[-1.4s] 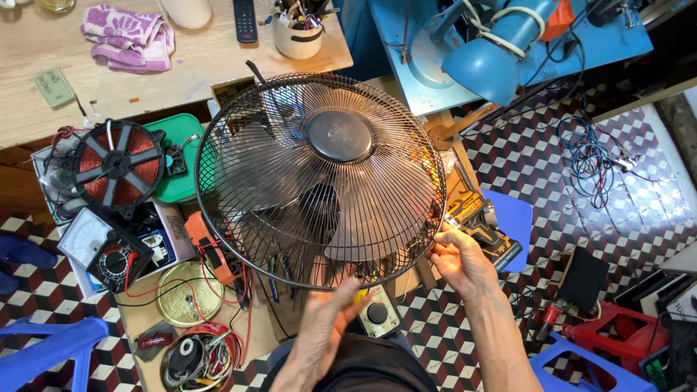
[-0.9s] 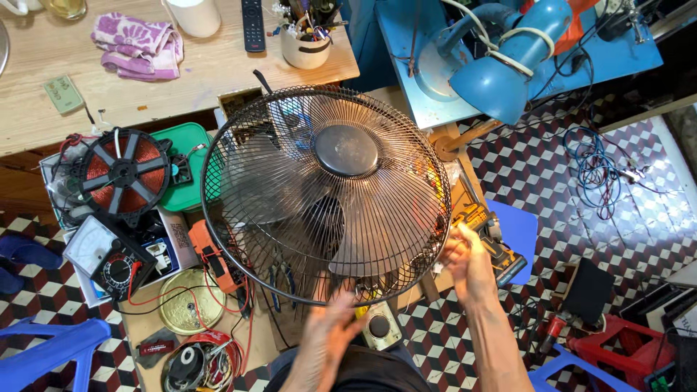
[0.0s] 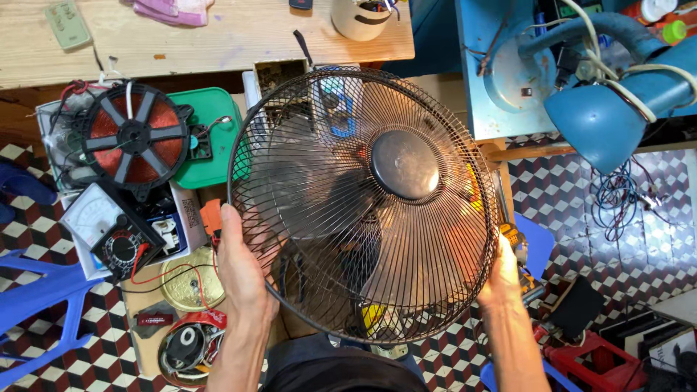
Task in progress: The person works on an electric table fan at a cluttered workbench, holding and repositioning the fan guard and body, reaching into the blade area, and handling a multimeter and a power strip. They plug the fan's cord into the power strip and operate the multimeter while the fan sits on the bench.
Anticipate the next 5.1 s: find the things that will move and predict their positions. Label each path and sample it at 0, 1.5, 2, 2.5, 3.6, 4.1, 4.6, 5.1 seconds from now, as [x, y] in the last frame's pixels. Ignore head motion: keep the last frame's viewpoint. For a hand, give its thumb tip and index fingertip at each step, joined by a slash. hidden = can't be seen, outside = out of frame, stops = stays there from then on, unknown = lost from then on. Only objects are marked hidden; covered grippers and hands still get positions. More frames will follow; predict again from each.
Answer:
black electric fan with wire guard: [363, 205] [369, 209] [364, 199] [364, 205] [366, 205] [351, 192] [337, 190] [333, 189]
left hand: [224, 214]/[261, 202] [216, 193]/[206, 173] [447, 253]/[438, 193] [334, 325]/[332, 303] [256, 265]/[263, 228] [363, 249]/[383, 238] [363, 262]/[373, 248] [368, 259]/[367, 241]
right hand: [495, 228]/[474, 222] [467, 279]/[450, 262] [458, 274]/[443, 271] [467, 280]/[447, 274] [450, 263]/[431, 256] [451, 269]/[434, 266] [395, 335]/[399, 323] [365, 315]/[372, 313]

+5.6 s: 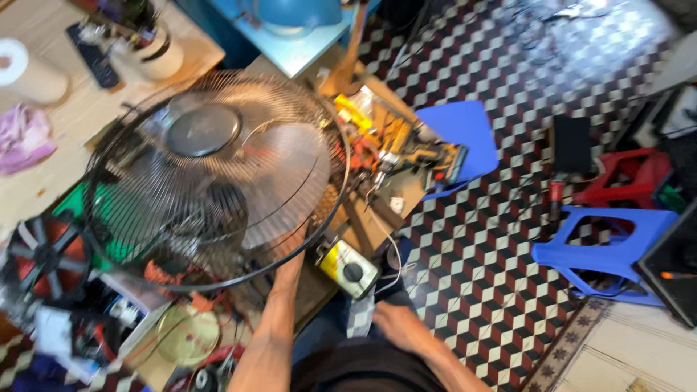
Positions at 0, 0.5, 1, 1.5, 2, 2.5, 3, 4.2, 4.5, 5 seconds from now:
black electric fan with wire guard: [216, 183] [216, 182] [210, 176] [206, 173] [210, 171] [212, 174] [212, 177] [200, 178] [205, 164] [202, 158]
black fan power cord with white plug: hidden [473, 204] [505, 160] [466, 132] [460, 86] [454, 84] [477, 75] [464, 129] [461, 139] [458, 143]
left hand: [307, 211]/[297, 196] [296, 217]/[294, 202] [285, 209]/[287, 190] [283, 201]/[258, 188] [285, 195]/[251, 178] [290, 197]/[260, 177] [290, 202]/[254, 187] [300, 212]/[290, 213] [295, 218]/[270, 217] [299, 224]/[260, 227]
right hand: [374, 313]/[378, 315] [555, 193]/[553, 197] [570, 138]/[587, 143] [531, 137]/[525, 125] [545, 21]/[538, 7] [541, 27]/[534, 15] [566, 15]/outside [490, 134]/[490, 122] [487, 141]/[483, 138] [536, 127]/[533, 131]

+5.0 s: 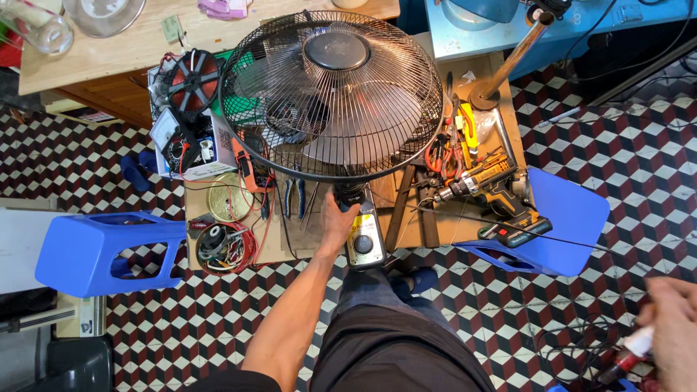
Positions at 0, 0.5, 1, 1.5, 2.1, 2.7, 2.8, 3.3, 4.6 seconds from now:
black electric fan with wire guard: [331, 103] [315, 121] [317, 116] [306, 106] stops
black fan power cord with white plug: [555, 240] [567, 257] [582, 279] [603, 310] [554, 221] [526, 169] [535, 166] [510, 198] [577, 120]
left hand: [362, 201]/[334, 182] [371, 172]/[354, 174] [370, 176]/[350, 177] [571, 340]/[579, 305] [495, 177]/[498, 184] [500, 162]/[500, 167] [498, 158]/[507, 161] [477, 175]/[480, 181] outside
right hand: [657, 284]/[651, 286] [660, 356]/[654, 355] [667, 340]/[663, 337] [625, 310]/[614, 277] [613, 216]/[607, 190] outside outside outside outside

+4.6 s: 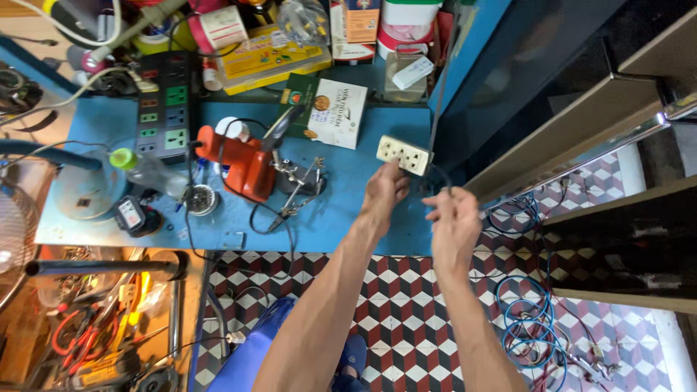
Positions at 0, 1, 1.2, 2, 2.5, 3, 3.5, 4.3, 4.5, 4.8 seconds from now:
black fan power cord with white plug: [223, 339] [223, 339] [223, 339] [223, 339] hidden hidden hidden [198, 347] [188, 352] [202, 349]
white power strip: [403, 155] [457, 167] [432, 162] [464, 179] outside outside outside outside outside outside
left hand: [397, 157]/[405, 163] [462, 167]/[417, 150] [429, 187]/[406, 176] [396, 175]/[395, 131] outside/[176, 358] outside outside outside outside outside
right hand: [441, 194]/[438, 194] [433, 213]/[440, 200] [403, 241]/[400, 217] [447, 194]/[470, 176] outside outside outside [222, 328]/[234, 342] [215, 338]/[224, 332] [217, 340]/[219, 323]

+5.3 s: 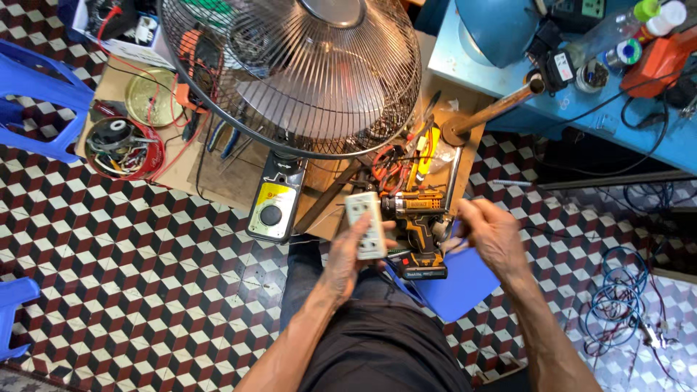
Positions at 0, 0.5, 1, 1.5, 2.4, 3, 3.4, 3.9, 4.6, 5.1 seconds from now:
black electric fan with wire guard: [290, 68] [290, 68] [290, 68] [290, 68] [290, 68] [331, 67] [334, 68] [323, 77] [318, 64] [314, 63]
black fan power cord with white plug: [449, 231] [376, 246] [367, 221] [350, 231] [328, 216] stops
white power strip: [366, 225] [342, 213] [327, 212] [326, 216] [331, 180] stops
thin white fan pull string: hidden hidden hidden hidden hidden [333, 254] [333, 257] [319, 301] [337, 231] [350, 273]
left hand: [360, 220]/[382, 221] [345, 197]/[373, 207] [325, 200]/[353, 201] [330, 212]/[351, 210] [242, 205]/[240, 204] [290, 214]/[290, 210] [291, 210]/[290, 212] [289, 235]/[288, 221] [285, 237]/[286, 227] [281, 240]/[284, 231]
right hand: [462, 204]/[460, 220] [383, 240]/[374, 217] [373, 231]/[370, 215] [355, 241]/[351, 226] [313, 223]/[312, 222] [286, 248]/[288, 252] [290, 258]/[294, 259] [318, 348]/[324, 356] [334, 219]/[329, 219] [341, 281]/[334, 277]

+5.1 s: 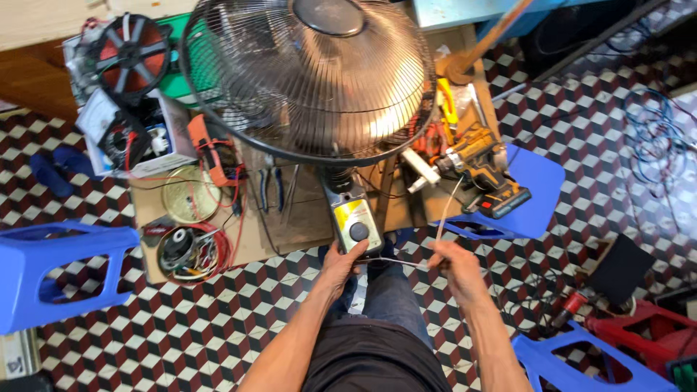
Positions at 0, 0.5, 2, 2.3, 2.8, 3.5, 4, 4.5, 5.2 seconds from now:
black electric fan with wire guard: [309, 74] [303, 78] [283, 94] [293, 91] [305, 80] [306, 104] [311, 94] [321, 71] [315, 78]
yellow and black cordless drill: [481, 167] [481, 167] [481, 141] [446, 111] [454, 120] stops
thin white fan pull string: [439, 234] [418, 249] [379, 245] [394, 230] [419, 206] [440, 195] [399, 233] stops
left hand: [366, 242]/[358, 237] [362, 245]/[355, 240] [346, 252]/[339, 252] [346, 241]/[337, 241] [333, 239]/[322, 239] [344, 233]/[353, 246] [347, 232]/[358, 246] [338, 187]/[311, 178] [347, 136]/[340, 129]
right hand: [439, 244]/[429, 245] [436, 255]/[436, 251] [454, 154]/[462, 157] [426, 127]/[433, 128] [410, 212]/[403, 219] [348, 274]/[347, 260] [356, 269]/[352, 280] [358, 262]/[353, 275] [355, 263]/[351, 278]

